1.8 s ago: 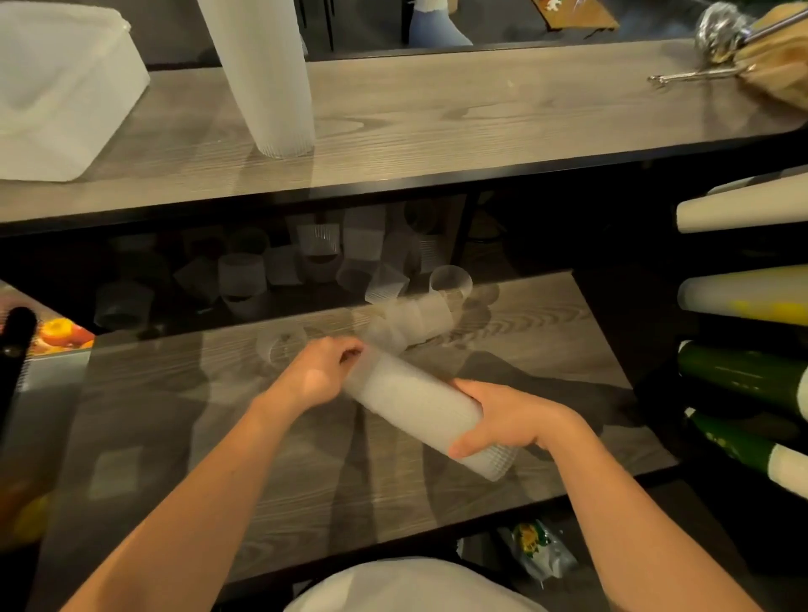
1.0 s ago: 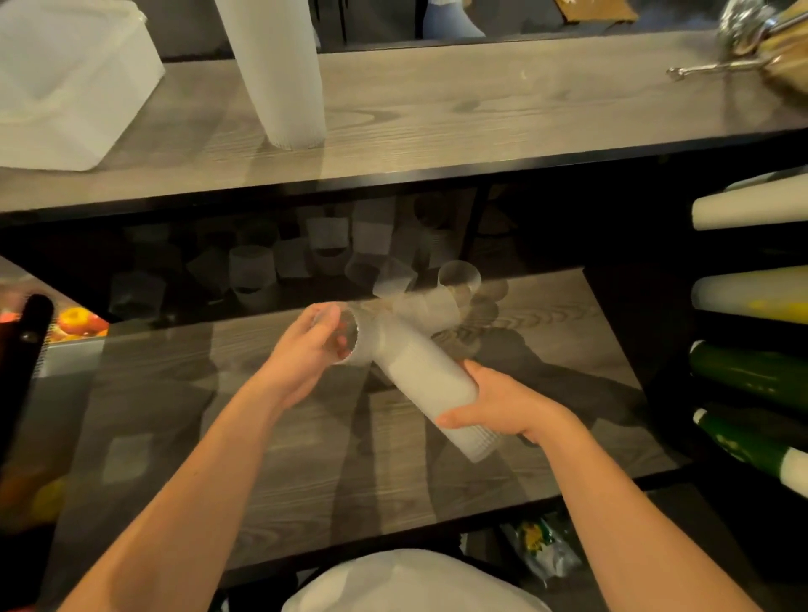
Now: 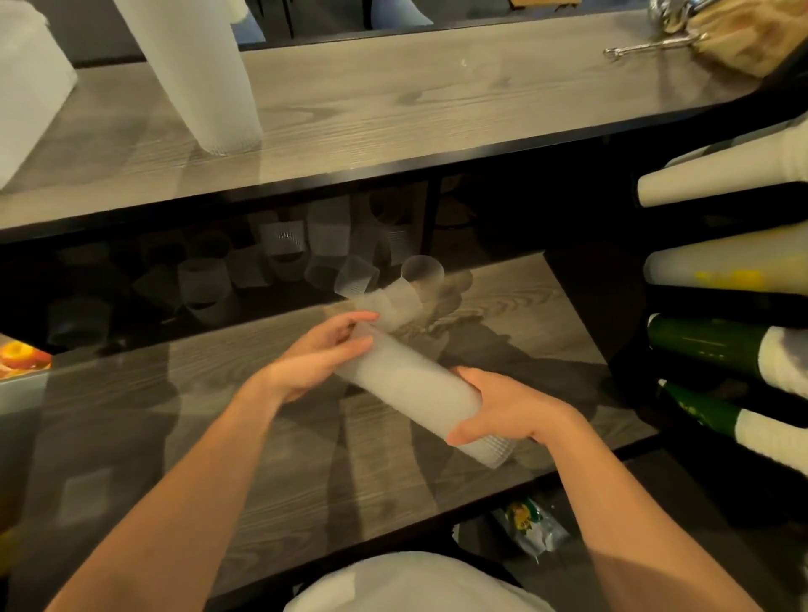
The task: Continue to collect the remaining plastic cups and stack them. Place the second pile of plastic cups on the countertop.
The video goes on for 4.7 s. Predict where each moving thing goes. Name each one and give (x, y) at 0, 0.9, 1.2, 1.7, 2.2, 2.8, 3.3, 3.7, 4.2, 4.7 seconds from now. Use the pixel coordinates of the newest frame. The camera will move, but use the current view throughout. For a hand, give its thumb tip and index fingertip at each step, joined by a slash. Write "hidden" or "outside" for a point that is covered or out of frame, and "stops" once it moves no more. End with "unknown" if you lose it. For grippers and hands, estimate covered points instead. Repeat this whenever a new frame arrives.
tall stack of ribbed plastic cups: (427, 396) (482, 377) (456, 389) (456, 368) (463, 363) (487, 370) (492, 371) (435, 360) (383, 356) (389, 254)
clear plastic cup: (398, 303) (402, 328) (367, 354) hidden hidden hidden hidden hidden hidden hidden
clear plastic cup: (356, 276) (356, 276) (356, 276) (369, 291) (382, 306) (444, 313) hidden hidden hidden hidden
clear plastic cup: (422, 276) (422, 276) (422, 276) (422, 276) (422, 276) (422, 276) (399, 294) (361, 303) hidden hidden
left hand: (375, 341)/(383, 319) (400, 348)/(397, 305) (390, 351)/(397, 318) (387, 309)/(378, 273) (384, 305)/(386, 295) (444, 293)/(447, 292) (409, 288)/(390, 272) (365, 254)/(374, 272) (255, 283)/(273, 276) (338, 281)/(319, 189)
right hand: (447, 438)/(449, 372) (484, 410)/(496, 364) (485, 428)/(478, 350) (472, 405)/(482, 341) (476, 398)/(498, 337) (517, 409)/(532, 348) (510, 411)/(527, 362) (466, 406)/(463, 341) (417, 405)/(387, 338) (447, 164)/(384, 230)

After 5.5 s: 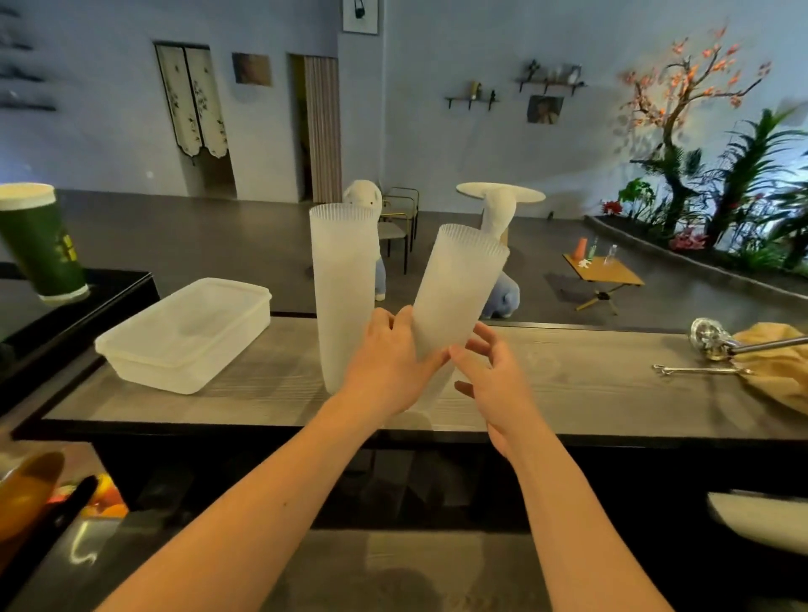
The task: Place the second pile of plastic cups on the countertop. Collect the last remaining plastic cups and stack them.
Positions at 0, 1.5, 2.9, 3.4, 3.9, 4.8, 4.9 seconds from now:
tall stack of ribbed plastic cups: (448, 309) (425, 363) stops
left hand: (451, 345)/(414, 304) (271, 543)/(260, 512) (278, 510)/(260, 500) (277, 469)/(258, 441) (387, 473)/(382, 475) (346, 549)/(348, 517) (319, 542)/(314, 519)
right hand: (449, 335)/(464, 317) (259, 536)/(270, 513) (274, 558)/(289, 539) (302, 546)/(335, 523) (382, 517)/(419, 504) (335, 574)/(360, 516) (335, 572)/(361, 521)

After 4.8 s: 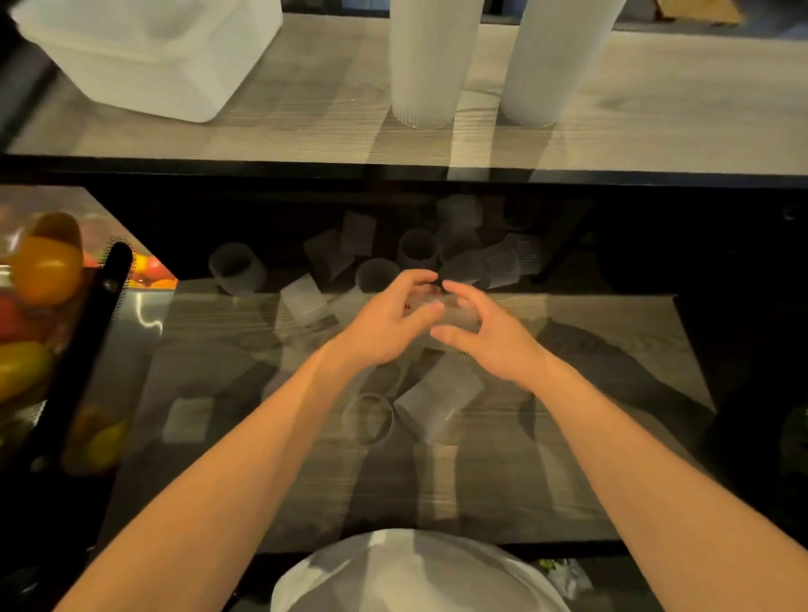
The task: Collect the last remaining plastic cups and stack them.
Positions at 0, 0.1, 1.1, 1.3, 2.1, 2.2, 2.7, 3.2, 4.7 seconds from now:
shorter stack of ribbed plastic cups: (444, 315) (442, 323) (430, 373) (430, 383) (451, 401) (450, 400) (455, 392) (498, 390) (506, 413)
clear plastic cup: (369, 419) (369, 419) (369, 419) (369, 419) (366, 406) (364, 399) (433, 385) hidden hidden
clear plastic cup: (425, 410) (425, 410) (425, 410) (425, 410) (425, 410) (425, 410) (413, 393) (404, 381) hidden
clear plastic cup: (457, 381) (457, 381) (457, 381) (457, 381) (457, 381) (457, 381) (457, 381) (457, 381) (468, 369)
left hand: (435, 306)/(429, 278) (404, 300)/(389, 281) (370, 363)/(389, 353) (371, 376)/(392, 367) (384, 429)/(354, 378) (384, 424)/(351, 361) (441, 384)/(431, 361) (412, 382)/(377, 355) (466, 361)/(449, 330)
right hand: (430, 327)/(445, 277) (429, 326)/(445, 282) (418, 390)/(414, 330) (417, 396)/(416, 349) (434, 398)/(445, 363) (433, 395)/(444, 363) (444, 392)/(447, 351) (484, 382)/(502, 360) (502, 436)/(514, 385)

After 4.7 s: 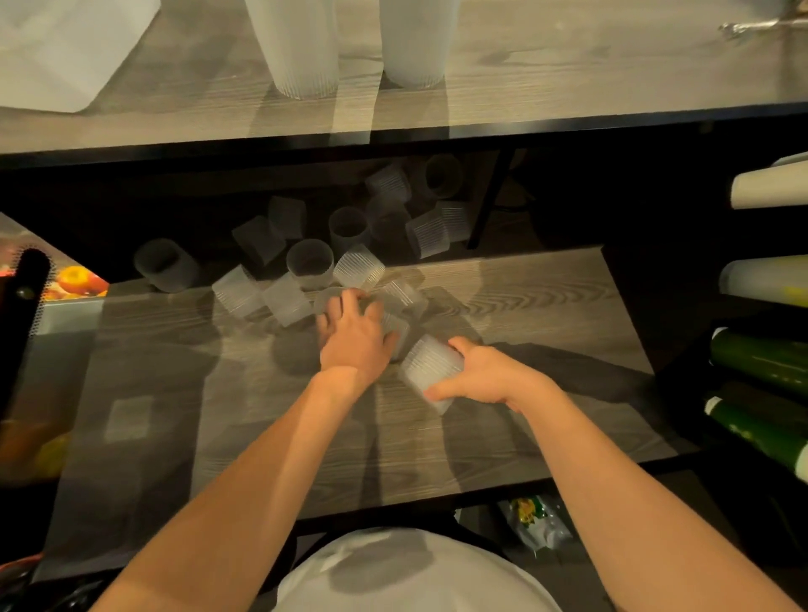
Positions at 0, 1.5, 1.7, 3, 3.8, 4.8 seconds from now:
shorter stack of ribbed plastic cups: (433, 371) (451, 357) (437, 353) (385, 365) (366, 362) (353, 362)
clear plastic cup: (359, 269) (345, 267) (346, 270) (309, 318) (344, 331) hidden
clear plastic cup: (287, 300) (287, 300) (287, 300) (287, 300) (287, 300) (302, 344)
left hand: (396, 328)/(378, 300) (384, 303)/(362, 275) (386, 320)/(372, 295) (359, 312)/(381, 312) (334, 327)/(344, 309) (308, 341)/(307, 299)
right hand: (426, 392)/(443, 344) (440, 378)/(462, 331) (425, 373)/(446, 331) (382, 402)/(386, 316) (356, 399)/(372, 327) (348, 399)/(352, 313)

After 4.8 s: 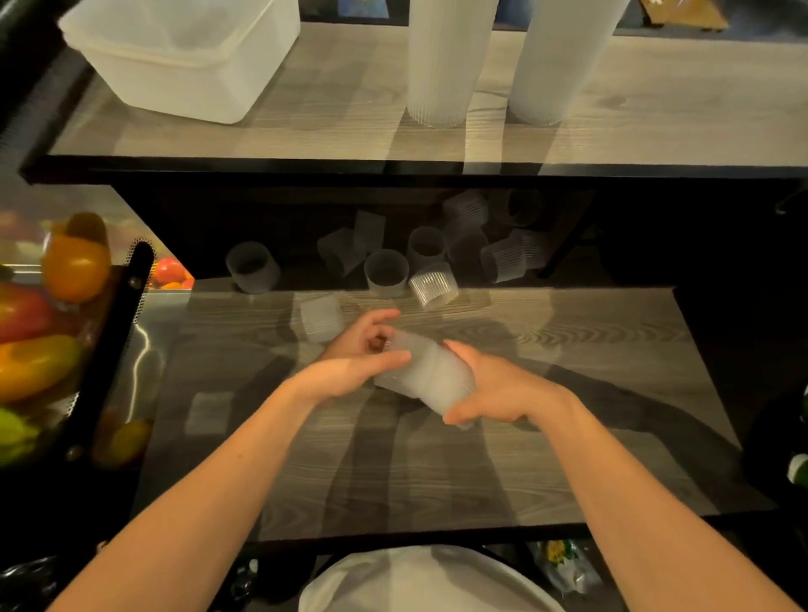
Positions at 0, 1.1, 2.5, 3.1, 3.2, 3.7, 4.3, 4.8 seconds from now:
shorter stack of ribbed plastic cups: (444, 381) (347, 334) (427, 310) (403, 307) (408, 296) (420, 315) (421, 329) (422, 330)
clear plastic cup: (386, 273) (386, 273) (367, 308) hidden hidden hidden hidden hidden
clear plastic cup: (341, 251) (341, 251) (341, 251) (341, 251) (346, 256) (368, 282) (359, 313) (357, 343)
clear plastic cup: (369, 232) (369, 232) (369, 232) (369, 232) (372, 234) (370, 253) (367, 278) (371, 293)
left hand: (412, 357)/(403, 315) (271, 280)/(244, 268) (370, 321)/(372, 319) (367, 254)/(365, 253) (374, 244)/(360, 210) (381, 296)/(367, 266) (332, 280)/(371, 294) (360, 295)/(364, 301)
right hand: (441, 418)/(442, 333) (346, 367)/(351, 302) (425, 342)/(437, 287) (407, 344)/(408, 288) (409, 331)/(419, 279) (420, 346)/(431, 300) (415, 362)/(429, 308) (420, 370)/(429, 293)

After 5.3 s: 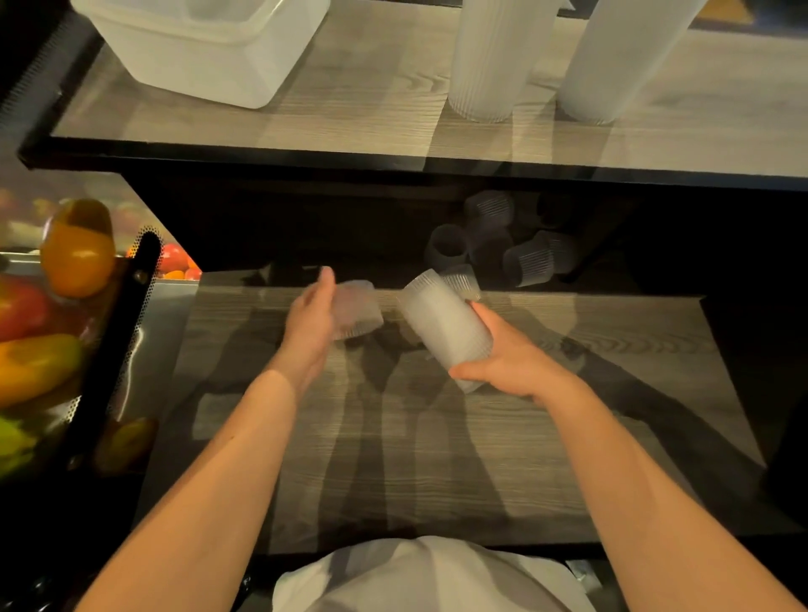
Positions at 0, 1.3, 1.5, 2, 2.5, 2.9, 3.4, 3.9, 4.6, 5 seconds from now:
shorter stack of ribbed plastic cups: (447, 328) (566, 361) (571, 376) (576, 343) (597, 332) (597, 353) (583, 369) (556, 358) (548, 353) (554, 380)
clear plastic cup: (461, 281) (485, 324) (499, 333) hidden hidden hidden hidden hidden hidden hidden
clear plastic cup: (448, 246) (448, 246) (448, 246) (448, 246) (448, 246) (448, 246) (448, 246) (446, 241) (491, 287) hidden
clear plastic cup: hidden (571, 210) (571, 210) (564, 223) (557, 234) (528, 293) (578, 317) hidden hidden hidden
left hand: (335, 268)/(344, 280) (485, 306)/(488, 292) (516, 319)/(519, 311) (548, 246)/(523, 240) (537, 239)/(527, 222) (506, 277)/(491, 281) (568, 321)/(544, 282) (503, 265)/(499, 255) (498, 274)/(508, 254) (513, 322)/(522, 299)
right hand: (448, 373)/(462, 297) (551, 378)/(565, 332) (565, 397)/(562, 326) (570, 367)/(577, 326) (590, 348)/(601, 313) (589, 367)/(597, 335) (571, 392)/(577, 342) (546, 378)/(561, 321) (540, 375)/(556, 316) (545, 413)/(560, 338)

